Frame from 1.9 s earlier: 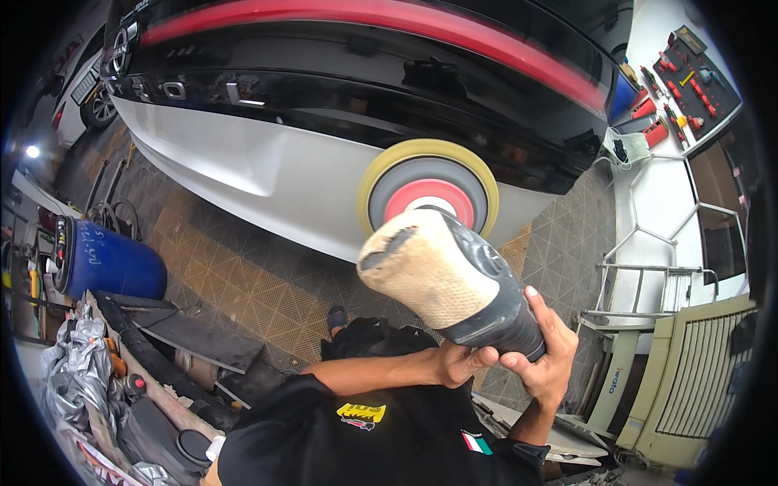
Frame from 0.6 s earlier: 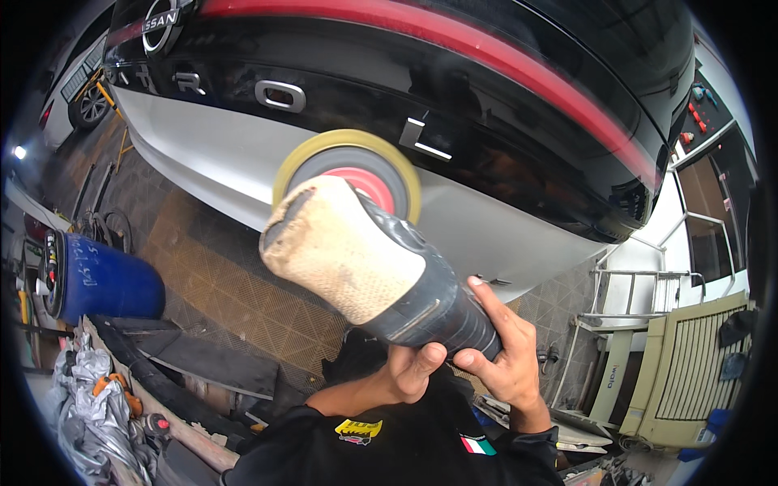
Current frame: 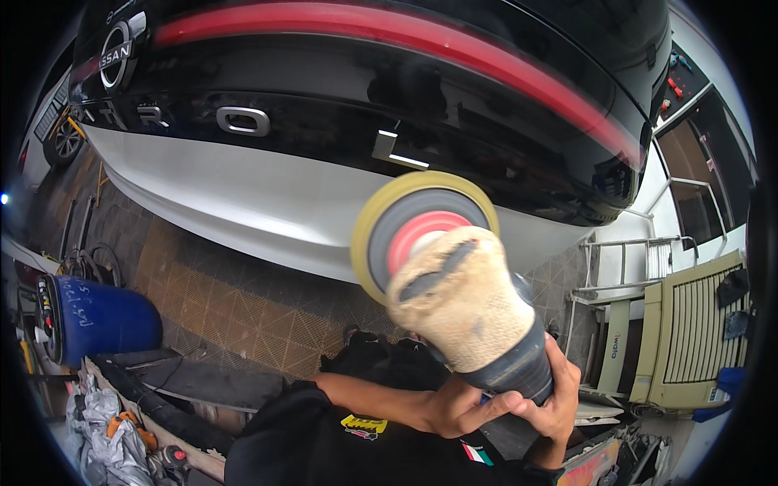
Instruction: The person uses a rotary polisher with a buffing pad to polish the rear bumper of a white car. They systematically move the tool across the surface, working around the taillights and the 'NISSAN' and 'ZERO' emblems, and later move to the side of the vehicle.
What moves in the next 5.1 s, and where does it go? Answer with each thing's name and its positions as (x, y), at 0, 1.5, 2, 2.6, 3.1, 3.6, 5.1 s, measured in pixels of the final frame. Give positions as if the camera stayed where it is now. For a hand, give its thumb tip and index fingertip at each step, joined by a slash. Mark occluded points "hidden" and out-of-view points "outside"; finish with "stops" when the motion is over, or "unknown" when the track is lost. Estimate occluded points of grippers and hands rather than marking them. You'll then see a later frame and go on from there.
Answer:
rotary polisher with yellow pad: (459, 292) (464, 295) (525, 273) (543, 232) (577, 238) (567, 239) (373, 272)
left hand: (514, 405)/(526, 374) (514, 402)/(531, 374) (536, 399)/(559, 372) (530, 377)/(560, 339) (535, 377)/(566, 336) (536, 369)/(564, 332) (447, 342)/(443, 298)
right hand: (501, 409)/(540, 331) (505, 411)/(547, 336) (523, 392)/(588, 341) (522, 359)/(589, 321) (531, 356)/(594, 329) (524, 355)/(585, 324) (443, 361)/(467, 297)

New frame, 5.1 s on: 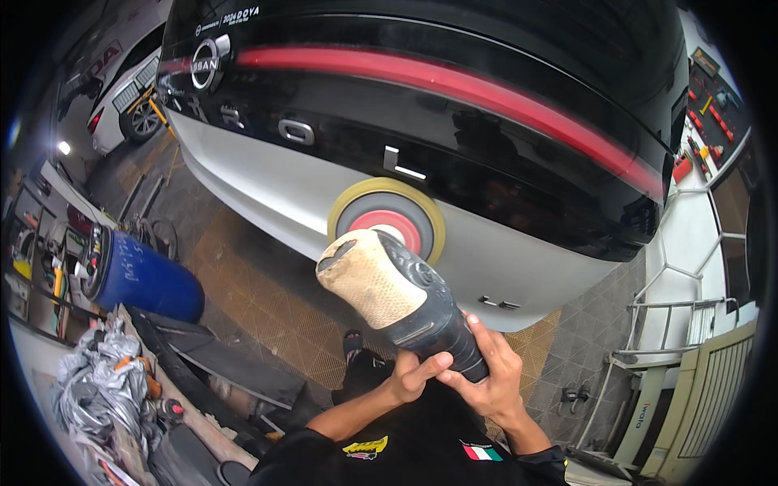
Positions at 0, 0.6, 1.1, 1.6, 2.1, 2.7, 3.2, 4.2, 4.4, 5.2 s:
rotary polisher with yellow pad: (391, 277) (348, 238) (341, 231) (337, 223) (364, 228) (364, 251) (346, 292) (373, 247) (398, 252) (423, 276)
left hand: (445, 356)/(453, 317) (384, 331)/(386, 288) (375, 317)/(376, 274) (374, 316)/(375, 277) (369, 311)/(374, 275) (354, 331)/(352, 281) (344, 382)/(365, 375) (354, 337)/(369, 314) (364, 337)/(380, 311) (354, 393)/(404, 371)
right hand: (439, 375)/(472, 315) (354, 318)/(393, 271) (341, 304)/(378, 261) (342, 308)/(379, 262) (341, 297)/(381, 265) (328, 316)/(371, 291) (346, 372)/(390, 333) (347, 323)/(393, 293) (353, 324)/(398, 298) (347, 388)/(425, 361)

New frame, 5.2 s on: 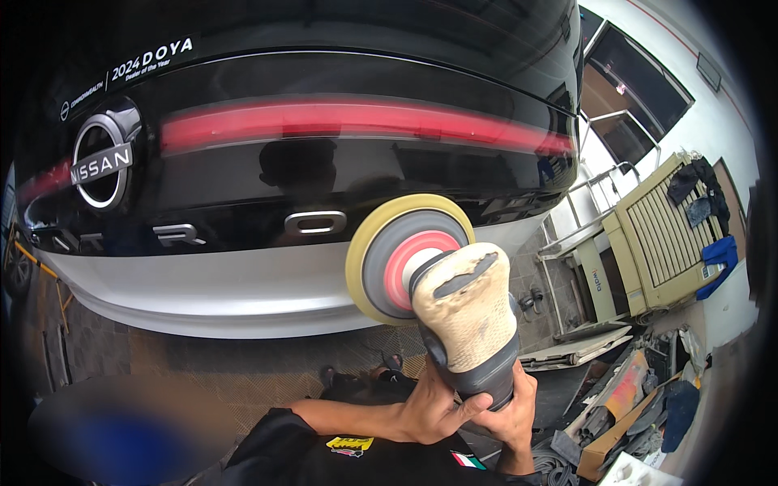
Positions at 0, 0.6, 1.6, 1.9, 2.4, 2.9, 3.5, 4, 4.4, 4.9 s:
rotary polisher with yellow pad: (447, 292) (411, 290) (459, 296) (481, 280) (484, 261) (485, 253) (462, 293) (375, 313) (280, 328) (399, 313)
left hand: (484, 402)/(487, 363) (473, 394)/(475, 363) (503, 398)/(513, 361) (511, 392)/(522, 355) (509, 379)/(517, 321) (511, 375)/(521, 321) (493, 393)/(492, 361) (439, 392)/(437, 364) (371, 376)/(370, 348) (458, 386)/(460, 359)
right hand: (460, 408)/(489, 347) (449, 399)/(473, 334) (483, 380)/(536, 332) (490, 371)/(545, 328) (497, 356)/(543, 312) (501, 349)/(549, 297) (466, 388)/(511, 337) (422, 391)/(441, 333) (368, 383)/(369, 315) (442, 384)/(469, 330)

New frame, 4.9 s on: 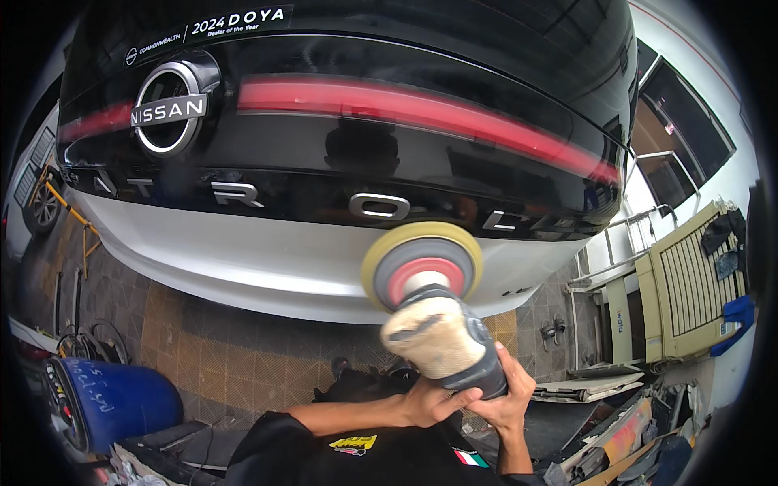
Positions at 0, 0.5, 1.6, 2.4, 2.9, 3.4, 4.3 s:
rotary polisher with yellow pad: (433, 313) (431, 308) (301, 281) (276, 288) (407, 351) (510, 368) (538, 342)
left hand: (476, 395)/(482, 369) (470, 387)/(473, 362) (295, 345)/(266, 273) (345, 364)/(320, 324) (435, 412)/(434, 381) (514, 416)/(498, 376) (529, 382)/(518, 361)
right hand: (460, 391)/(497, 342) (451, 381)/(487, 335) (255, 363)/(259, 312) (319, 361)/(334, 309) (418, 404)/(456, 368) (460, 427)/(468, 408) (517, 404)/(526, 398)

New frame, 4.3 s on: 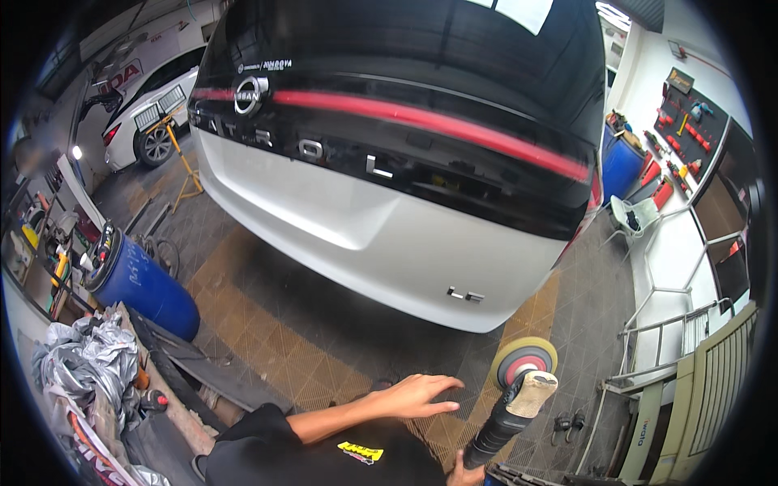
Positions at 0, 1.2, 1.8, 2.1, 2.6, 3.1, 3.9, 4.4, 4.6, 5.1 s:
rotary polisher with yellow pad: (515, 401) (237, 337) (191, 349) (183, 327) (171, 286) (158, 277) (149, 260) (150, 249) (150, 246) (150, 237)
black and white Nissan tailgate: (267, 128) (267, 128) (287, 118) (286, 124) (271, 123) (289, 123) (237, 143) stops
left hand: (456, 409)/(459, 385) (257, 350)/(264, 338) (221, 353)/(205, 339) (208, 332)/(196, 320) (187, 298)/(184, 285) (169, 292)/(171, 279) (162, 266)/(164, 261) unknown
right hand: (460, 456)/(476, 458) (283, 351)/(288, 333) (308, 136)/(317, 137) (321, 144)/(336, 147) (322, 149)/(344, 152) (342, 148)/(368, 167) (291, 296)/(298, 302) (223, 242)/(228, 244) (179, 248)/(184, 250) (175, 250)/(172, 246)

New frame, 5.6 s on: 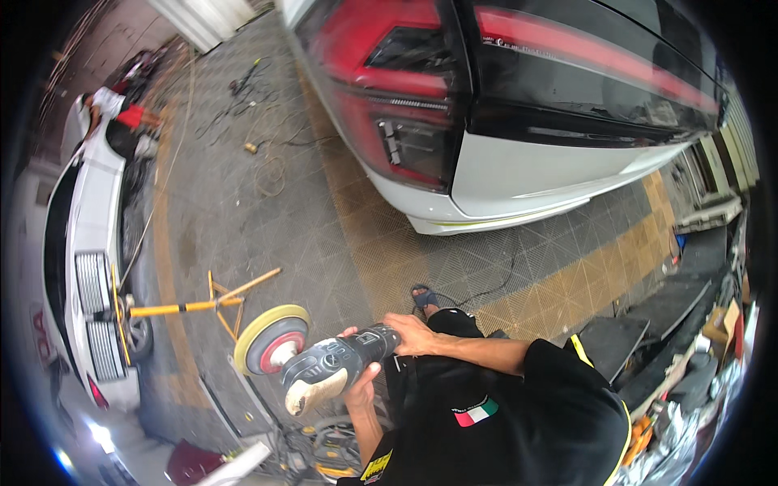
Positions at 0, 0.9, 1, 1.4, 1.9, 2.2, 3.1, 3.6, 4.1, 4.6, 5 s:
rotary polisher with yellow pad: (319, 362) (446, 287) (453, 275) (395, 200) (355, 194) (394, 205) (368, 205) (407, 212) (431, 218) (426, 218) (438, 224)
left hand: (381, 371)/(343, 337) (421, 321)/(422, 289) (428, 314)/(427, 283) (393, 266)/(405, 237) (342, 209)/(374, 193) (390, 248)/(411, 228) (387, 245)/(393, 222) (416, 258)/(416, 228) (428, 268)/(424, 233) (427, 259)/(423, 230) (434, 271)/(431, 236)
right hand: (390, 349)/(379, 329) (373, 309)/(398, 298) (382, 306)/(407, 293) (382, 272)/(396, 264) (370, 264)/(395, 243) (390, 276)/(414, 260) (383, 264)/(406, 247) (388, 273)/(407, 252) (395, 276)/(404, 257) stops

